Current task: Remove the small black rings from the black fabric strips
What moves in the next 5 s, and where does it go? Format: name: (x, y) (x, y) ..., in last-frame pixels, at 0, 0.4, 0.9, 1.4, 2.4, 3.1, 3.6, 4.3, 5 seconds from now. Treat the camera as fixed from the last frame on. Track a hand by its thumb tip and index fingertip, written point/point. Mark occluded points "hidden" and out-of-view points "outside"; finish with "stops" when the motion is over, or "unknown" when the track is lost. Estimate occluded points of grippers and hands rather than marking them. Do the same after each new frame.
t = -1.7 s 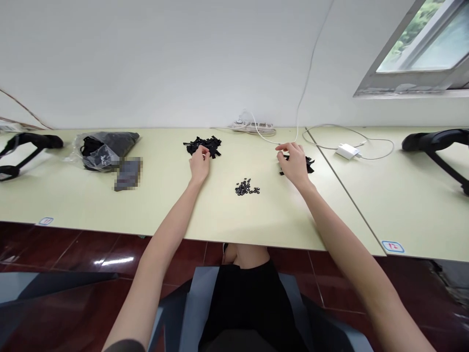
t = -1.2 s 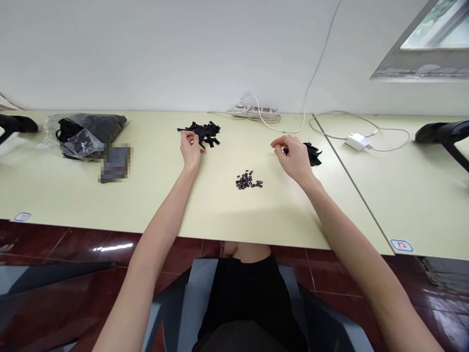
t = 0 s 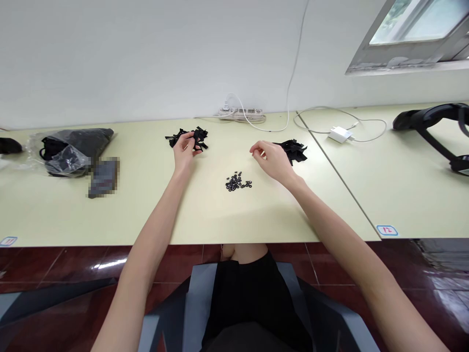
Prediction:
black fabric strip: hidden (186, 143) (199, 142) (232, 162) (236, 153) (241, 159) (237, 160) (238, 163) (238, 165)
left hand: (196, 133)/(194, 135) (191, 138)/(189, 140) (201, 138)/(197, 137) (233, 157)/(230, 157) (233, 157)/(231, 152) (238, 162)/(237, 161) (239, 163)/(236, 165) (243, 165)/(240, 168) (243, 167)/(240, 171)
right hand: (257, 153)/(252, 156) (256, 154)/(251, 157) (254, 154)/(249, 157) (234, 165)/(235, 163) (242, 158)/(238, 158) (243, 161)/(240, 157) (237, 163)/(244, 167) (242, 163)/(246, 172) (244, 169)/(248, 177)

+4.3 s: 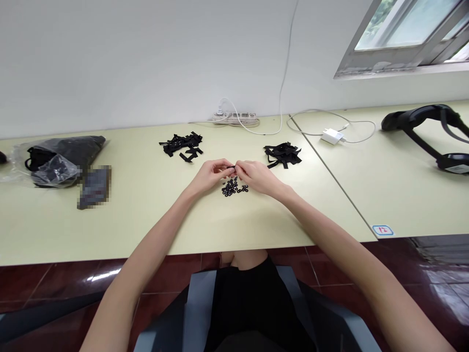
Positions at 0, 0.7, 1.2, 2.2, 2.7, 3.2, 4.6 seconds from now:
right hand: (238, 168)/(242, 177) (240, 174)/(244, 182) (240, 172)/(244, 179) (234, 166)/(235, 170) (236, 171)/(239, 176) (236, 175)/(246, 183) (240, 176)/(245, 181)

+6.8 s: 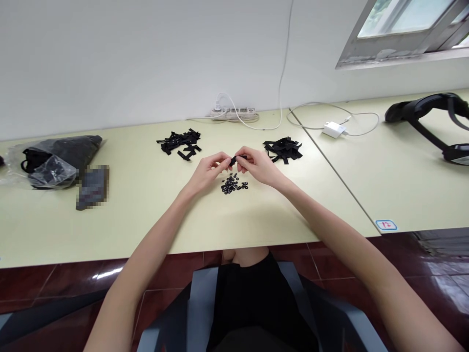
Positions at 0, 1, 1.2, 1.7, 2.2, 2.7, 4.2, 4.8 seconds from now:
black fabric strip: (234, 160) (237, 161) (241, 158) (250, 151) (285, 134) hidden hidden hidden
black fabric strip: hidden hidden hidden hidden hidden (185, 157) (228, 157) (233, 160)
left hand: (233, 159)/(232, 167) (234, 163)/(230, 161) (235, 163)/(231, 160) (235, 174)/(236, 174) (214, 162)/(218, 160) (190, 159)/(191, 159) (231, 152)/(225, 155) (233, 161)/(226, 158)
right hand: (235, 158)/(237, 162) (231, 163)/(231, 165) (235, 160)/(234, 166) (243, 152)/(243, 157) (283, 135)/(279, 131) (274, 140)/(271, 129) (233, 167)/(232, 171) (238, 160)/(236, 165)

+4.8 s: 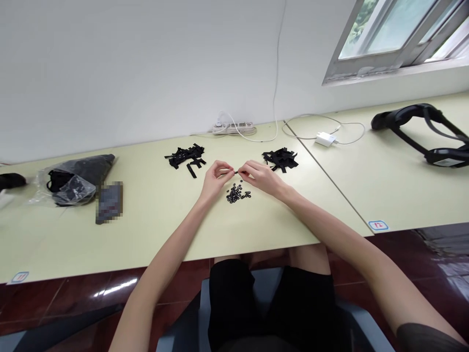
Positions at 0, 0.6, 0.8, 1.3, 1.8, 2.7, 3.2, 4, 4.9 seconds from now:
black fabric strip: (236, 172) (237, 170) (238, 173) (240, 172) (240, 170) (236, 173) (240, 179) (240, 177) (242, 182)
left hand: (236, 173)/(230, 170) (236, 173)/(236, 174) (238, 174)/(236, 175) (242, 174)/(240, 176) (240, 175)/(239, 177) (240, 178)/(239, 182) (242, 180)/(240, 182) (242, 178)/(240, 180) (244, 182)/(241, 186)
right hand: (240, 172)/(239, 176) (245, 173)/(237, 177) (238, 176)/(237, 174) (241, 172)/(240, 176) (245, 170)/(244, 173) (242, 177)/(244, 183) (243, 176)/(241, 180) (243, 176)/(242, 182) (245, 183)/(246, 187)

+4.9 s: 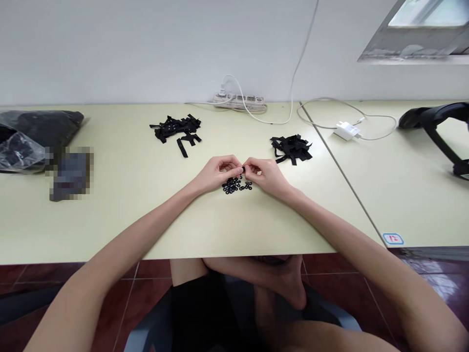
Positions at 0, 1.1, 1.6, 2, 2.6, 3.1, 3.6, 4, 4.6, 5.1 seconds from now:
black fabric strip: (243, 169) (246, 163) (241, 158) (239, 167) (242, 168) (241, 169) (239, 167) (249, 155) hidden hidden
left hand: (245, 170)/(241, 174) (245, 167)/(239, 168) (238, 159)/(236, 162) (246, 168)/(240, 168) (246, 170)/(241, 170) (244, 171)/(240, 172) (242, 168)/(242, 168) (240, 161)/(236, 163) (242, 174)/(249, 173) (232, 190)/(236, 172)
right hand: (246, 171)/(247, 176) (251, 159)/(255, 171) (244, 170)/(244, 172) (245, 164)/(247, 166) (245, 170)/(245, 168) (245, 172)/(247, 172) (246, 170)/(245, 168) (256, 151)/(258, 152) (297, 127)/(293, 126) (242, 188)/(239, 182)

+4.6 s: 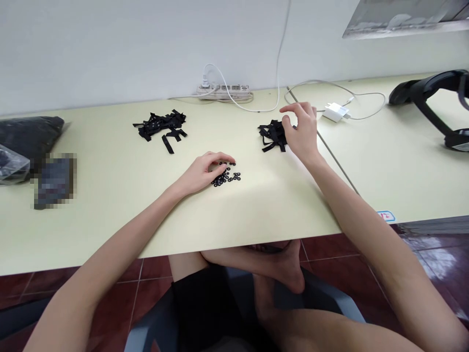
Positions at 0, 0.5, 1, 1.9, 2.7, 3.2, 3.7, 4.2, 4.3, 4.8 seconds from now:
black fabric strip: (168, 145) (168, 145) (168, 145) (168, 145) (168, 145) (168, 145) (168, 146) (231, 160) stops
left hand: (228, 166)/(236, 165) (220, 183)/(224, 165) (226, 177)/(224, 166) (228, 186)/(227, 169) (228, 183)/(225, 170) (197, 143)/(195, 149) (172, 146)/(170, 146) (232, 161)/(230, 160) stops
right hand: (282, 113)/(279, 113) (230, 181)/(227, 175) (228, 178)/(226, 169) (231, 177)/(228, 174) (229, 176)/(225, 174) (235, 162)/(229, 168) (236, 163)/(229, 170) (231, 154)/(230, 158) (229, 158)/(229, 159) (233, 158)/(231, 156)

